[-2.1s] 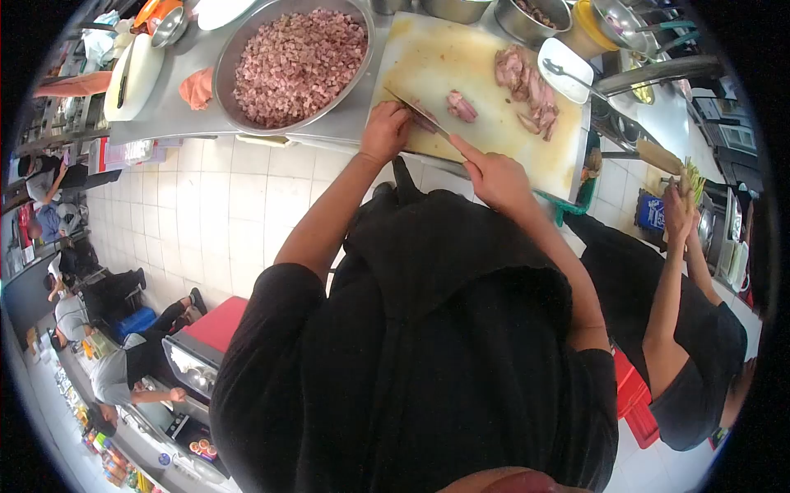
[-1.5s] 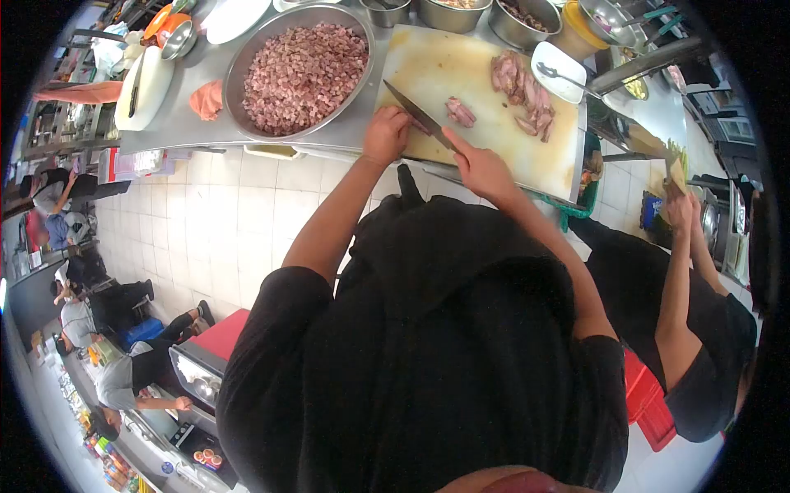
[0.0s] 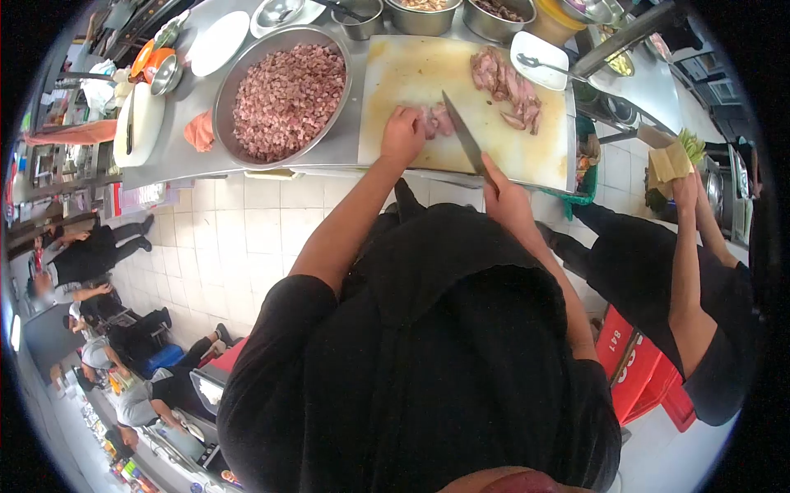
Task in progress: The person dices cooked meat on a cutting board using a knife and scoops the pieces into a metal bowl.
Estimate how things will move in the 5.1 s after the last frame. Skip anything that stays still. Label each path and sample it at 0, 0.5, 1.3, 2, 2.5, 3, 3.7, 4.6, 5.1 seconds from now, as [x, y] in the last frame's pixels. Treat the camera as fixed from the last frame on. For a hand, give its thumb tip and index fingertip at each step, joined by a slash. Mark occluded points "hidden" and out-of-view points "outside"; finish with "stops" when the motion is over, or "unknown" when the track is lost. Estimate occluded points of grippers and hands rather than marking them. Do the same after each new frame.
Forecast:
large kitchen knife: [468, 142] [501, 165] [497, 191] [515, 171] [479, 139] [476, 129] [469, 125] [467, 123] [461, 119]
portion of cooked meat strips: [432, 120] [456, 127] [457, 122] [444, 124] stops
left hand: [423, 119]/[421, 115] [463, 143]/[455, 118] [460, 143]/[465, 132] [431, 119]/[421, 106] [449, 129]/[450, 124] [449, 129]/[452, 122] [450, 128]/[452, 122] [448, 129]/[447, 122] [448, 129]/[446, 122]
right hand: [489, 183]/[485, 153] [513, 210]/[517, 179] [524, 220]/[516, 193] [535, 210]/[534, 180] [504, 182]/[496, 153] [511, 167]/[496, 142] [498, 164]/[486, 136] [495, 158]/[483, 131] [483, 153]/[473, 128]

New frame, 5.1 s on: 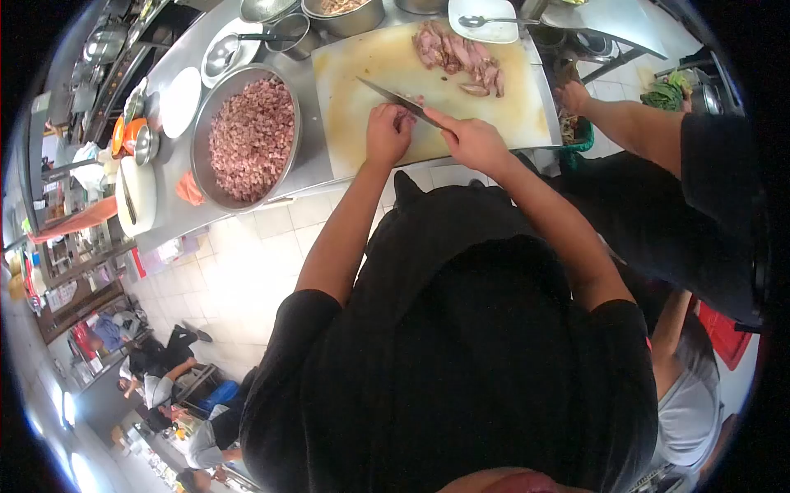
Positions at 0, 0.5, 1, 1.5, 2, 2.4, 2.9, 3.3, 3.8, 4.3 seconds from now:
large kitchen knife: [412, 107] [421, 117] [413, 110] [408, 116] [406, 116] [405, 124] [400, 121] [403, 125] [392, 119] [397, 127]
left hand: [408, 120]/[404, 114] [407, 121]/[404, 118] [405, 123]/[400, 116] [402, 124]/[400, 119] [397, 127]/[394, 121] [398, 127]/[397, 123] [396, 128]/[392, 124] stops
right hand: [446, 134]/[428, 112] [456, 148]/[436, 124] [450, 144]/[430, 116] [446, 150]/[426, 125] [446, 151]/[426, 123] [447, 158]/[424, 132] [444, 155]/[423, 129] [441, 156]/[421, 130] [431, 151]/[409, 125] [437, 160]/[416, 133]

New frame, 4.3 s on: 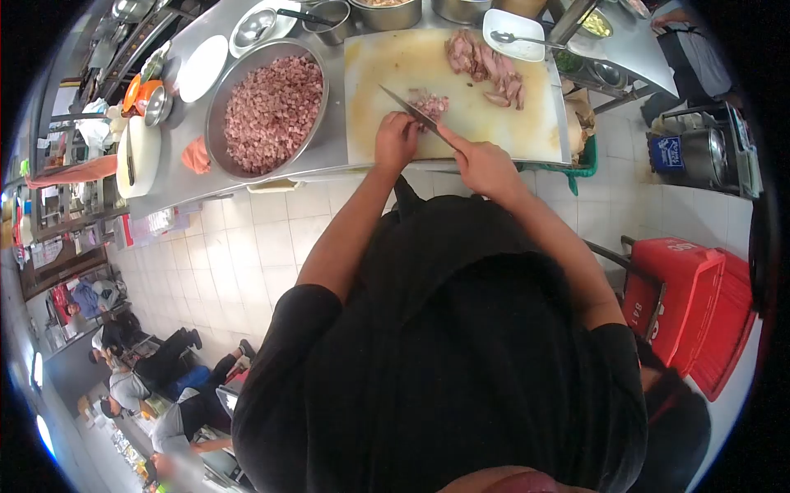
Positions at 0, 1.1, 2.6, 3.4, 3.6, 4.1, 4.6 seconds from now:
large kitchen knife: [423, 120] [412, 114] [445, 136] [275, 108] [348, 108] [514, 173] [581, 151]
portion of cooked meat strips: [427, 107] [425, 105] [425, 115] [256, 102] hidden hidden hidden
left hand: [414, 124]/[412, 121] [410, 125]/[409, 123] [437, 117]/[431, 97] [250, 84]/[248, 77] [236, 96]/[234, 89] [292, 54]/[289, 43] [454, 57]/[448, 43]
right hand: [458, 156]/[441, 128] [444, 151]/[429, 121] [451, 176]/[462, 152] [304, 140]/[298, 101] [373, 151]/[373, 112] [523, 220]/[533, 196] [576, 194]/[593, 174]

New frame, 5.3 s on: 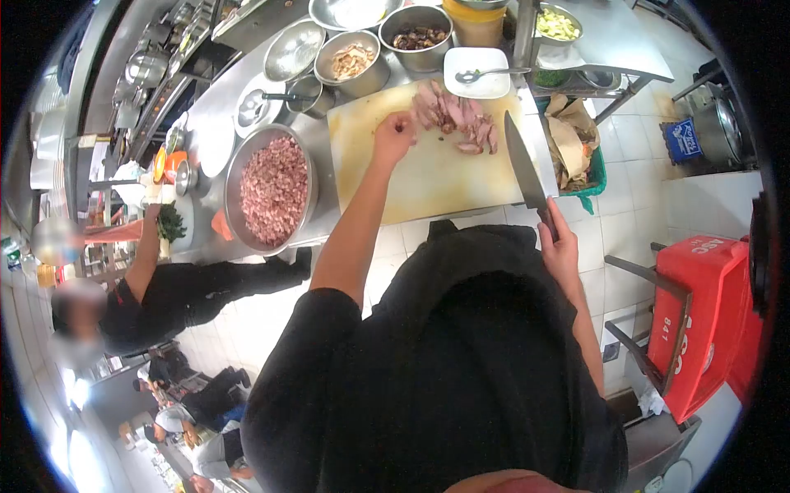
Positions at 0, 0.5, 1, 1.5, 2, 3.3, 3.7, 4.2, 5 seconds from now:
large kitchen knife: [528, 176] [453, 193] [422, 184] [406, 184] [393, 174] [382, 175] [384, 175] [388, 189] [402, 178]
portion of cooked meat strips: [405, 126] [390, 166] [390, 165] [398, 170] [399, 169] [392, 169] [395, 167] [370, 181] [385, 183]
left hand: [411, 125]/[412, 121] [371, 176]/[368, 167] [382, 176]/[385, 170] [388, 175]/[391, 175] [387, 174]/[389, 175] [380, 176]/[383, 176] [380, 177]/[380, 175] [361, 186]/[361, 179] [380, 200]/[381, 197]
right hand: [542, 227]/[549, 198] [484, 226]/[477, 198] [455, 217]/[441, 190] [437, 212]/[422, 186] [426, 201]/[409, 176] [412, 198]/[396, 174] [416, 204]/[402, 179] [418, 209]/[405, 185] [436, 207]/[417, 183]

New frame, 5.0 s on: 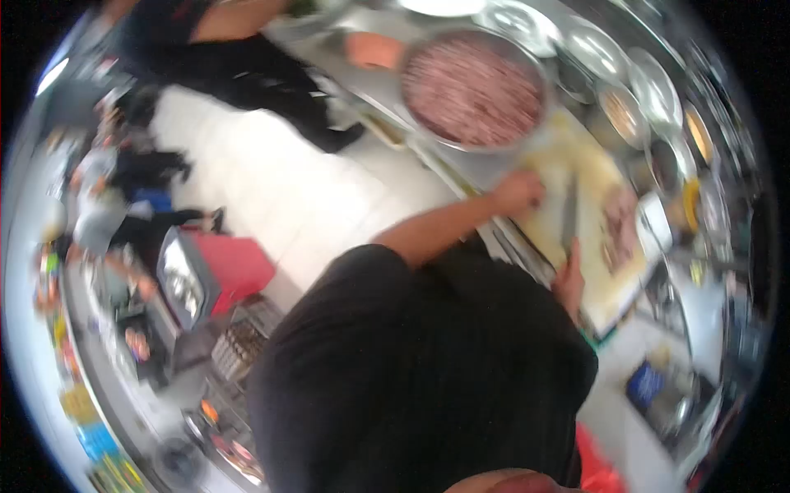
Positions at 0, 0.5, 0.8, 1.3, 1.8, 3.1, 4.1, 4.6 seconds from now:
large kitchen knife: [570, 222] [558, 213] [561, 210] [562, 205] [555, 202] [595, 242] stops
portion of cooked meat strips: [538, 197] [549, 207] [549, 208] [549, 207] [554, 203] [564, 209] [563, 220] [556, 218]
left hand: [529, 205]/[533, 204] [543, 205]/[547, 203] [542, 204]/[545, 203] [545, 202]/[546, 201] [546, 199]/[547, 199] [557, 206]/[574, 216] [560, 226]/[571, 211] [569, 197]/[576, 197]
right hand: [565, 265]/[576, 238] [555, 261]/[567, 232] [558, 254]/[569, 224] [550, 246]/[567, 220] [541, 244]/[558, 219] [583, 276]/[600, 258] stops

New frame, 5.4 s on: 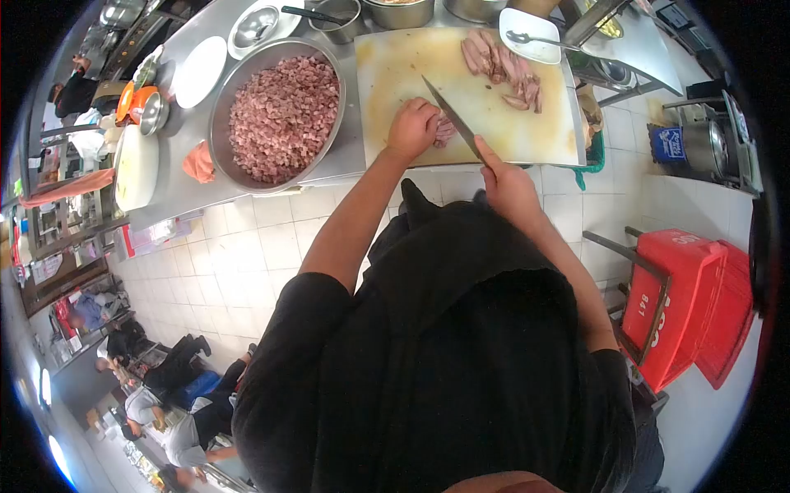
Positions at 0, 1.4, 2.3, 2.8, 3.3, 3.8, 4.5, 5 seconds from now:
large kitchen knife: [459, 124] [444, 122] [446, 124] [441, 114] [434, 115] [438, 122] [437, 111] [433, 118]
left hand: [436, 117]/[437, 114] [432, 115]/[432, 114] [440, 132]/[435, 119] [435, 128]/[432, 115] [430, 124]/[429, 116] [422, 120]/[425, 116] [419, 118]/[423, 115] [417, 119]/[418, 118]
right hand: [485, 171]/[479, 135] [465, 162]/[458, 129] [472, 167]/[461, 134] [468, 153]/[457, 121] [458, 150]/[447, 119] [468, 162]/[456, 129] [467, 148]/[454, 116] [466, 154]/[451, 122]

